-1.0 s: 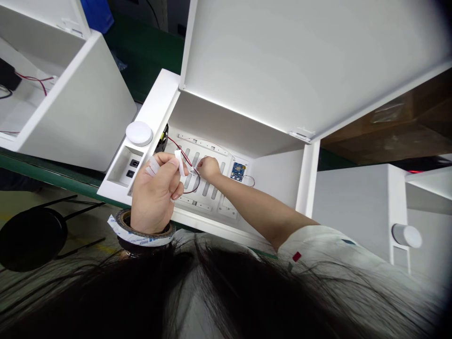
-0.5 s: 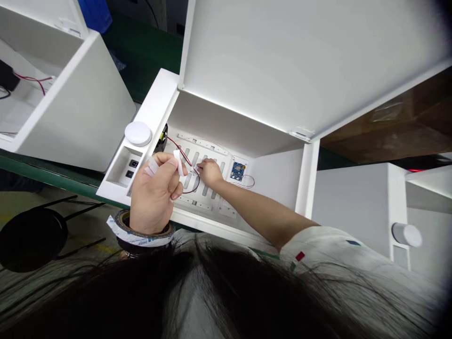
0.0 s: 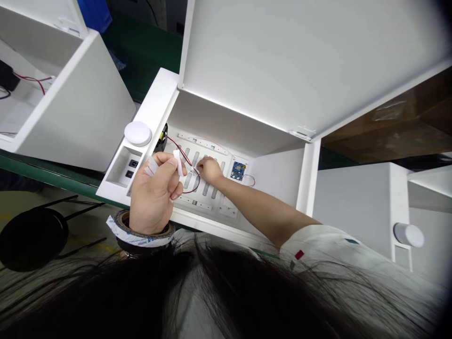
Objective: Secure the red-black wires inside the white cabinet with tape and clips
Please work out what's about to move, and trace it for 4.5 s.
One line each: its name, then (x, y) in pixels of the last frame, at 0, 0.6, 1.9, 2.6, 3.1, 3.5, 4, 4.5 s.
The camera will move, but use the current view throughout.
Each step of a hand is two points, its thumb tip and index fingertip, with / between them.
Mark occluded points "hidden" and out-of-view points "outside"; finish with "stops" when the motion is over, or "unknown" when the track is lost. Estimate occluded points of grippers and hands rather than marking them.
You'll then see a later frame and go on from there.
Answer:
bunch of white tape strips: (178, 163) (177, 162) (175, 157) (176, 156) (154, 153) (123, 150) stops
left hand: (179, 159)/(176, 167) (177, 158)/(174, 167) (188, 158)/(174, 161) (188, 159)/(174, 162) (166, 155)/(158, 159) (136, 153)/(124, 155) (136, 153)/(126, 155) (137, 152)/(128, 153)
right hand: (201, 167)/(197, 168) (206, 175)/(205, 176) (197, 168)/(203, 168) (194, 173)/(197, 172) (192, 154)/(190, 153) (181, 165)/(181, 165) stops

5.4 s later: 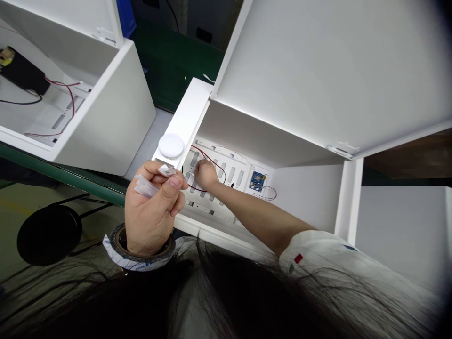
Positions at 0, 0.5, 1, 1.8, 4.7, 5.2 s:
bunch of white tape strips: (167, 170) (165, 169) (177, 168) (239, 208) hidden hidden
white tape backing strip: (198, 167) (197, 173) (219, 167) hidden hidden hidden
left hand: (180, 174)/(171, 174) (180, 174)/(170, 174) (188, 169)/(178, 175) (249, 211)/(229, 203) unknown
right hand: (198, 170)/(197, 168) (197, 175)/(194, 176) (217, 157)/(217, 154) unknown

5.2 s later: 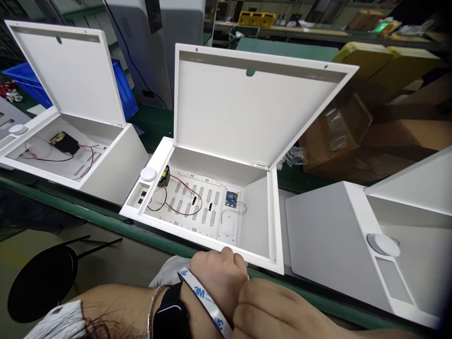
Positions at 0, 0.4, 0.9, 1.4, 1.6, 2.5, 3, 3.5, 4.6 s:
small black adhesive strip: hidden hidden (192, 172) (178, 191) (179, 193) (179, 194) (179, 194) (182, 192) (181, 196)

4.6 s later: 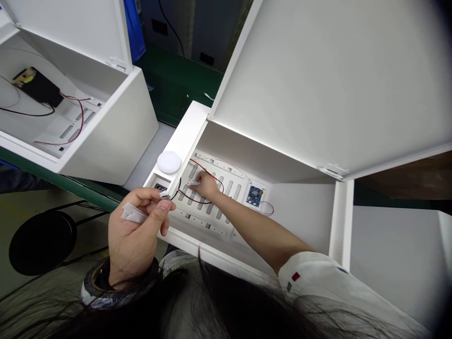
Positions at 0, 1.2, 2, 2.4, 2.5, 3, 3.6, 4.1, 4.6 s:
right hand: (191, 188)/(197, 182) (195, 180)/(197, 179) (194, 185)/(193, 184) stops

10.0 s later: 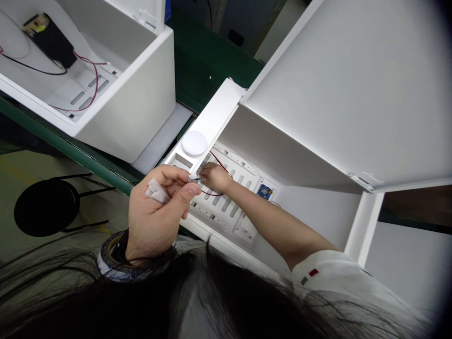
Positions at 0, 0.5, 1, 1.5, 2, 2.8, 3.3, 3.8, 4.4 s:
right hand: (202, 176)/(202, 179) (201, 177)/(202, 178) (197, 177)/(198, 178) (203, 178)/(202, 178) (202, 177)/(199, 176) (203, 177)/(203, 175) (205, 176)/(204, 175) (210, 171)/(210, 170) (216, 171)/(217, 172)

